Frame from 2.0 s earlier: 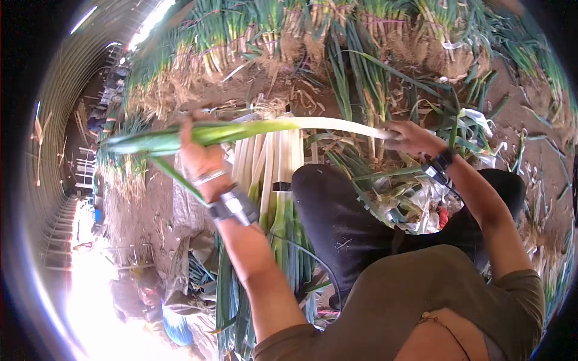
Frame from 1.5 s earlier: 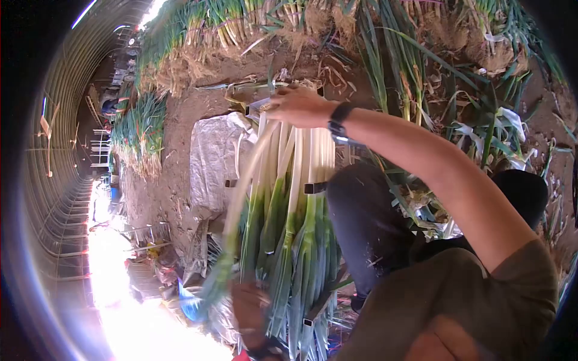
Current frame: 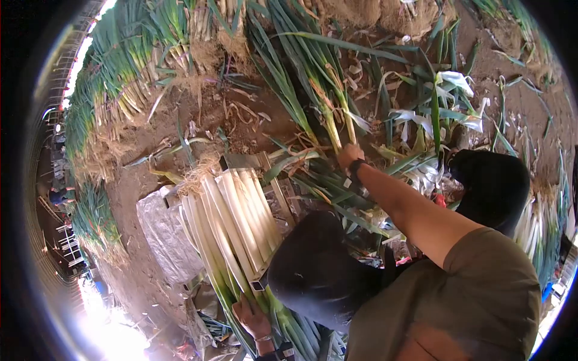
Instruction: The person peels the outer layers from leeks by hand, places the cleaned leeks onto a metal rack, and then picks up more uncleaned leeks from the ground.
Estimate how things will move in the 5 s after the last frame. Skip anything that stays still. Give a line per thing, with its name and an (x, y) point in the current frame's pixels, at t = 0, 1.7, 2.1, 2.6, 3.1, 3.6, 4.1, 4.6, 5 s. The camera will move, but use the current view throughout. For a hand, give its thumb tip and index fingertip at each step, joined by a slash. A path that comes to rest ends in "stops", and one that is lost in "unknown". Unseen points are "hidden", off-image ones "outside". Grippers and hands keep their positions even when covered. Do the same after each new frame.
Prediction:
thick leafy leek: (325, 106) (419, 190) (370, 166) (288, 144) (286, 165) (268, 194) (238, 152) (299, 123) (328, 155)
left hand: (252, 300)/(242, 293) (228, 245)/(205, 215) (303, 131)/(309, 120) (293, 133)/(286, 110) (227, 100)/(242, 101) (185, 130)/(204, 123) (171, 137)/(196, 123) (297, 140)/(276, 86) (272, 108)/(281, 81)
right hand: (340, 150)/(346, 151) (420, 238)/(403, 223) (397, 226)/(388, 206) (320, 178)/(322, 136) (396, 195)/(381, 191) (464, 256)/(449, 256) (442, 206)/(433, 175) (332, 147)/(317, 97) (359, 170)/(353, 129)

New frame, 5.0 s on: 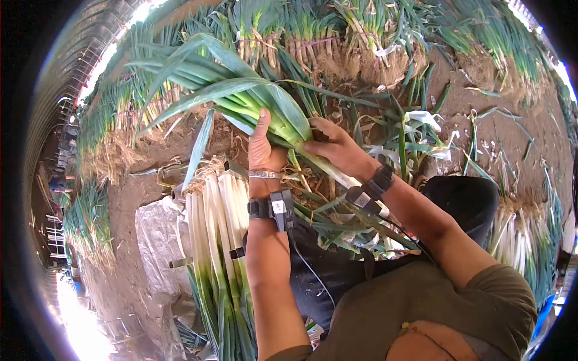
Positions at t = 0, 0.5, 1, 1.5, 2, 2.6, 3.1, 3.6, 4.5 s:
thick leafy leek: (291, 140) (289, 147) (233, 154) (222, 156) (246, 140) (253, 139) (243, 141) (264, 138) (309, 163)
left hand: (264, 110)/(271, 102) (258, 110)/(254, 103) (193, 136)/(191, 132) (186, 145)/(185, 140) (211, 128)/(208, 124) (219, 125)/(216, 122) (209, 129)/(208, 126) (234, 123)/(231, 118) (301, 126)/(299, 120)
right hand: (307, 146)/(306, 127) (319, 160)/(315, 148) (432, 157)/(424, 148) (442, 135)/(453, 124) (326, 158)/(326, 146) (335, 160)/(335, 156) (412, 138)/(409, 136) (351, 142)/(346, 113) (318, 168)/(315, 148)

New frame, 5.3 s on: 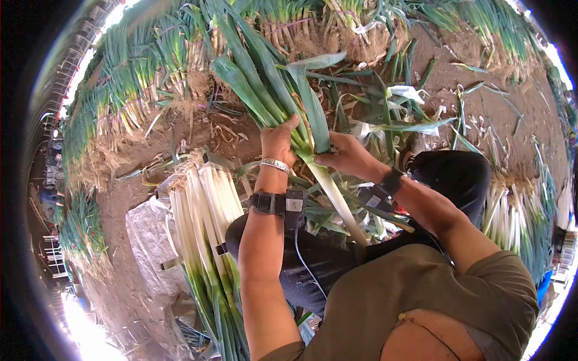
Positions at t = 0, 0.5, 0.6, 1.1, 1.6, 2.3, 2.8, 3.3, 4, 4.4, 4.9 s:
thick leafy leek: (305, 155) (301, 154) (304, 156) (303, 143) (304, 137) (241, 135) (215, 157) (205, 157) (277, 130) (481, 124) (530, 221)
left hand: (298, 115)/(293, 108) (296, 123)/(291, 117) (300, 125)/(295, 120) (301, 109)/(286, 108) (298, 112)/(288, 105) (217, 104)/(217, 100) (178, 133)/(180, 132) (169, 145)/(171, 143) (274, 107)/(271, 96) (318, 134)/(303, 106) (309, 132)/(300, 115)
right hand: (319, 160)/(315, 146) (369, 172)/(357, 158) (407, 126)/(385, 117) (321, 167)/(321, 146) (316, 150)/(321, 143) (360, 178)/(361, 171) (461, 187)/(458, 180) (469, 127)/(472, 109) (283, 168)/(283, 152) (458, 126)/(457, 117) (525, 221)/(521, 216)

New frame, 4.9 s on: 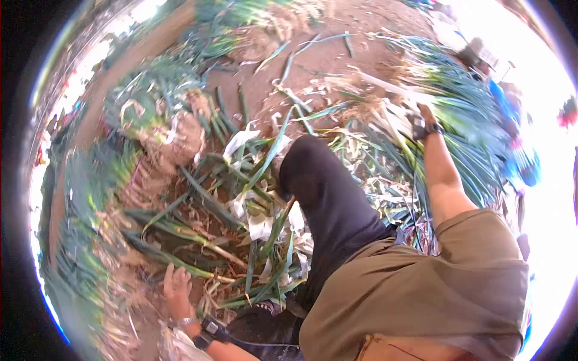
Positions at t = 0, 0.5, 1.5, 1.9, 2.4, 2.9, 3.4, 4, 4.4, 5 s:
slender leafy leek: (197, 238) (197, 238) (183, 245) (174, 259) (187, 273) (187, 287) (195, 297) (203, 294) (204, 286) (196, 279)
left hand: (181, 274)/(172, 265) (148, 288)/(145, 283) (142, 306)/(140, 301) (149, 288)/(151, 286) (150, 274)/(155, 275) (140, 287)/(146, 284) (145, 289)/(152, 280) (155, 283)/(166, 280) (161, 279)/(169, 278) (142, 283)/(148, 280)
right hand: (415, 104)/(409, 105) (206, 185)/(203, 188) (215, 260)/(214, 263) (212, 265)/(213, 269) (242, 273)/(240, 268) (181, 291)/(176, 285) (191, 300)/(179, 289) (217, 295)/(212, 286) (212, 236)/(199, 228) (201, 291)/(187, 281)

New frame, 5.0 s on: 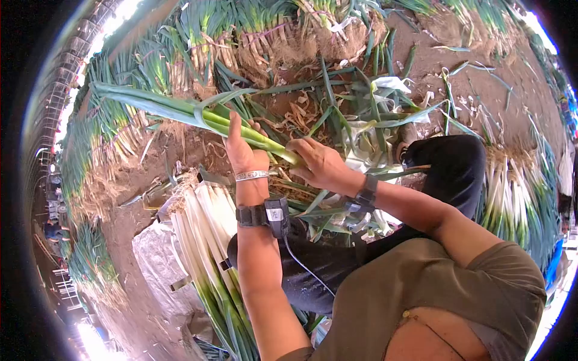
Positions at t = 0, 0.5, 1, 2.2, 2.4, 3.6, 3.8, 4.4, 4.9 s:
slender leafy leek: (287, 155) (286, 133) (285, 126) (281, 146) (284, 151) (281, 149) (288, 154) (294, 147) (299, 145)
left hand: (234, 114)/(239, 117) (250, 123)/(242, 117) (263, 112)/(244, 104) (255, 113)/(261, 106) (263, 115)/(264, 111) (277, 118)/(275, 122) (277, 116)/(276, 120) (281, 120)/(280, 121) (287, 120)/(282, 118)
right hand: (295, 172)/(292, 151) (303, 141)/(304, 133) (315, 149)/(316, 145) (279, 148)/(276, 131) (285, 151)/(281, 136) (338, 130)/(338, 113) (298, 169)/(293, 142) (304, 160)/(304, 145) (310, 151)/(314, 143)

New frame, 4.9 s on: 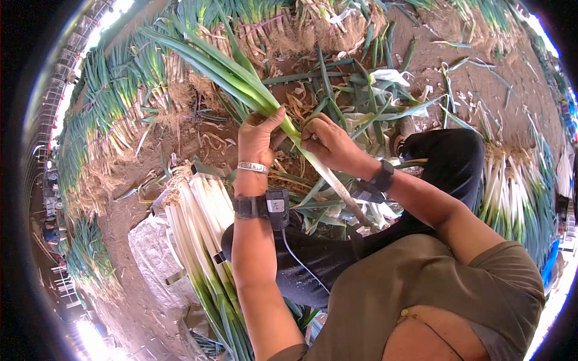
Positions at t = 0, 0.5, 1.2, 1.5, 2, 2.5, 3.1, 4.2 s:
slender leafy leek: (294, 136) (286, 141) (204, 154) (192, 163) (182, 169) (182, 166) (187, 159) (178, 171)
left hand: (283, 110)/(277, 108) (261, 104)/(259, 101) (163, 130)/(169, 126) (148, 151)/(154, 148) (133, 171)/(136, 172) (138, 167)/(140, 166) (136, 155)/(139, 152) (127, 172)/(129, 157)
right hand: (305, 142)/(309, 134) (311, 150)/(317, 147) (365, 183)/(362, 178) (358, 182)/(352, 167) (374, 118)/(371, 96) (306, 158)/(316, 151) (311, 154)/(305, 140) (331, 142)/(328, 143)

